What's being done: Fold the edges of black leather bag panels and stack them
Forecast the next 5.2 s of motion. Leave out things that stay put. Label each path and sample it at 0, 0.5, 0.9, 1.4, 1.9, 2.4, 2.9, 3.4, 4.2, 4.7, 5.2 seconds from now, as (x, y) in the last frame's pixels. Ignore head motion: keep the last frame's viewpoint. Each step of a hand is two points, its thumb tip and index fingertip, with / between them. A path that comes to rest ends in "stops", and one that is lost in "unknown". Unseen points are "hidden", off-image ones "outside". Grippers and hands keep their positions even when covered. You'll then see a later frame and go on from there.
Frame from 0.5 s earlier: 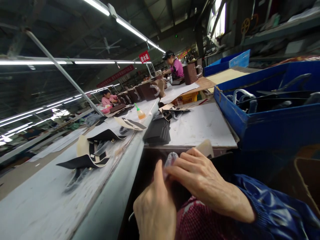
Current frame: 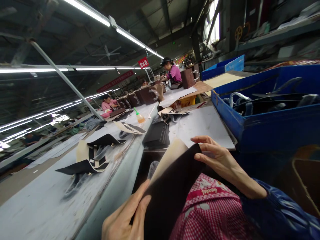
black leather bag panel with handle and lining: (170, 190) (185, 196) (189, 194) (194, 195) (198, 196) (199, 197) (193, 199) (194, 199) (196, 205) (193, 207) (172, 201)
left hand: (147, 197)/(148, 182) (153, 205)/(161, 191) (155, 197)/(159, 183) (164, 185)/(168, 182) (173, 184)/(172, 175) (176, 184)/(176, 179) unknown
right hand: (194, 154)/(199, 157) (191, 151)/(197, 156) (193, 153)/(201, 157) (196, 161)/(202, 163) (194, 162)/(202, 167) (195, 161)/(199, 168) (195, 165)/(205, 174) (193, 162)/(202, 171) (187, 171)/(199, 181) (186, 162)/(197, 180) (171, 173)/(175, 174)

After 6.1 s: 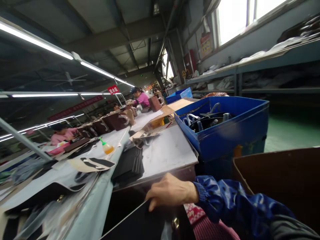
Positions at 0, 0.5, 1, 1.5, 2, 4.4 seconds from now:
black leather bag panel with handle and lining: (150, 225) (181, 155) (194, 124) stops
black and cream bag panel with handle: (13, 227) (13, 227) (13, 227) (13, 227) (13, 227) (130, 227)
black lining sheet: hidden hidden (120, 166) (118, 168) (141, 214) outside

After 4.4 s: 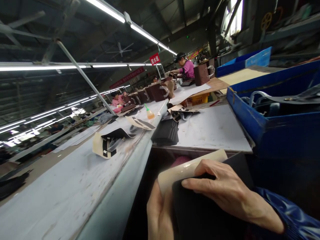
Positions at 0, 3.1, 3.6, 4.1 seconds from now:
black and cream bag panel with handle: (182, 173) (182, 188) (183, 198) (181, 182)
black lining sheet: (210, 210) (198, 211) (203, 208) (195, 197)
right hand: (195, 183)/(183, 182) (197, 178)/(195, 174) (198, 176)/(192, 173) (183, 173)/(181, 175)

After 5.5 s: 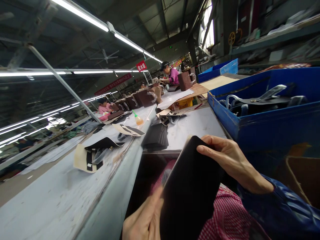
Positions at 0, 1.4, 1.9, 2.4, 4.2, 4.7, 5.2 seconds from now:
black and cream bag panel with handle: (175, 175) (182, 176) (179, 180) (181, 175) (175, 190) (188, 161) (247, 103)
black lining sheet: (191, 193) (206, 196) (204, 197) (206, 197) hidden hidden hidden
right hand: (195, 146)/(200, 152) (199, 160)/(209, 168) (198, 161)/(207, 169) (199, 161)/(208, 171) (162, 184)/(164, 173) (217, 134)/(217, 139) (178, 125)/(180, 123)

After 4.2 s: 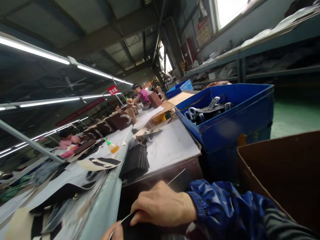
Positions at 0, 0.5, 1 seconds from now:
black and cream bag panel with handle: (150, 227) (164, 183) (194, 118)
right hand: (130, 228)/(135, 210) (174, 152)/(178, 154) (150, 146)/(152, 144)

